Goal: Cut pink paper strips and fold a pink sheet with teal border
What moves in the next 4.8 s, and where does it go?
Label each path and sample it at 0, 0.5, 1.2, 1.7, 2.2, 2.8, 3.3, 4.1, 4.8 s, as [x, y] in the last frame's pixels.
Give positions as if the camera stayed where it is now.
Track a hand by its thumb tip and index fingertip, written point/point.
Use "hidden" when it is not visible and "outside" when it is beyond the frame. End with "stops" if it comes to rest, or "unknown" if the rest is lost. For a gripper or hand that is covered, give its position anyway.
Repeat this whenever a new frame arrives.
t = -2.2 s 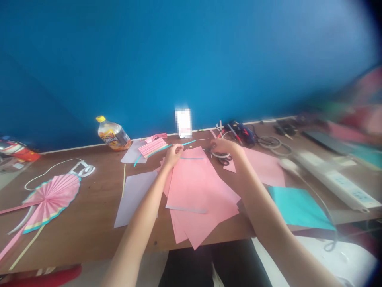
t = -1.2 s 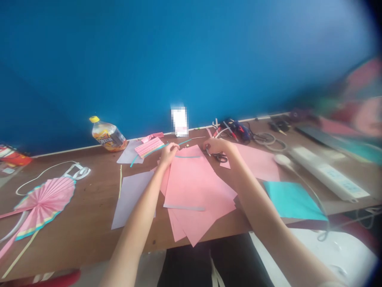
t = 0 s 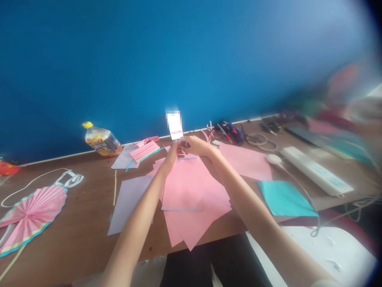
thin teal paper strip: [184, 143] [186, 140] [189, 136] [188, 136] [188, 138] [185, 143] [185, 144] [186, 145] [189, 154]
left hand: [176, 139]/[187, 145] [187, 149]/[188, 152] [184, 149]/[184, 149] [186, 150]/[183, 152] [183, 148]/[183, 148] [181, 148]/[182, 147] [182, 148]/[183, 147] [178, 152]/[177, 153] [175, 155]/[171, 156]
right hand: [186, 148]/[181, 148] [188, 154]/[178, 147] [190, 152]/[177, 140] [190, 151]/[177, 142] [188, 145]/[183, 143] [186, 138]/[183, 137] [183, 144]/[181, 145] [187, 148]/[185, 150] [186, 145]/[187, 149]

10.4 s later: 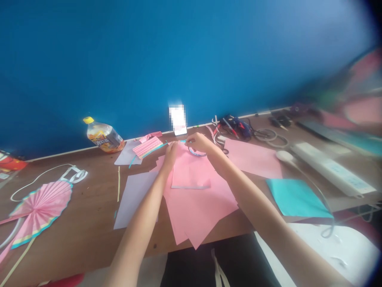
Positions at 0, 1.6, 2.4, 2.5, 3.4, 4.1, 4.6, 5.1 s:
thin teal paper strip: [193, 153] [192, 154] [195, 148] [197, 137] [190, 140] stops
right hand: [187, 144]/[189, 148] [185, 144]/[186, 147] [189, 136]/[190, 138] [194, 128]/[194, 131] [191, 148]/[188, 142] [193, 147]/[189, 142] [189, 149]/[187, 143] [189, 147]/[186, 143]

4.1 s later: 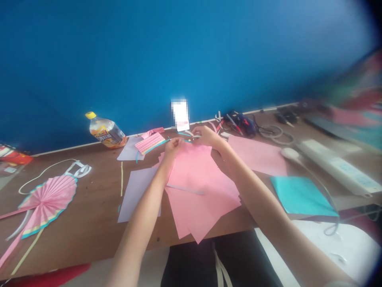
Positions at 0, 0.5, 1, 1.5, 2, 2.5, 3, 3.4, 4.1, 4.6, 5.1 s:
thin teal paper strip: [193, 137] [192, 138] [192, 138] [192, 137] [202, 127] [191, 141] [191, 145] stops
left hand: [183, 142]/[183, 140] [184, 143]/[181, 148] [184, 142]/[183, 146] [182, 141]/[181, 145] [182, 141]/[176, 142] [176, 141]/[178, 138] stops
right hand: [195, 143]/[191, 138] [192, 145]/[189, 140] [192, 143]/[188, 139] [190, 141]/[190, 138] [202, 121]/[201, 126] [186, 135]/[186, 139] [186, 139]/[187, 141] stops

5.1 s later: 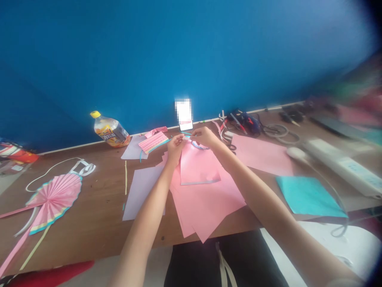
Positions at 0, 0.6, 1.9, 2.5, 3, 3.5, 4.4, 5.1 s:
thin teal paper strip: [196, 145] [197, 145] [198, 145] [204, 141] [206, 141] [205, 141] [209, 142] [211, 144]
left hand: [186, 141]/[184, 135] [186, 140]/[184, 135] [182, 140]/[182, 139] [184, 144]/[186, 142] [184, 145]/[187, 144] [187, 146]/[189, 146] [192, 153]/[196, 146] [193, 154]/[196, 148]
right hand: [191, 139]/[192, 141] [192, 138]/[193, 140] [193, 138]/[194, 138] [209, 138]/[209, 138] [213, 141]/[211, 140] [211, 139]/[211, 140] [212, 139]/[211, 138] [221, 143]/[218, 142]

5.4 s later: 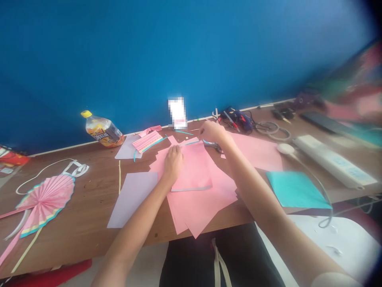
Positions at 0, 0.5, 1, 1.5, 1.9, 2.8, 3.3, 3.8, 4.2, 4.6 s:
thin teal paper strip: [198, 142] [194, 145] [191, 146] stops

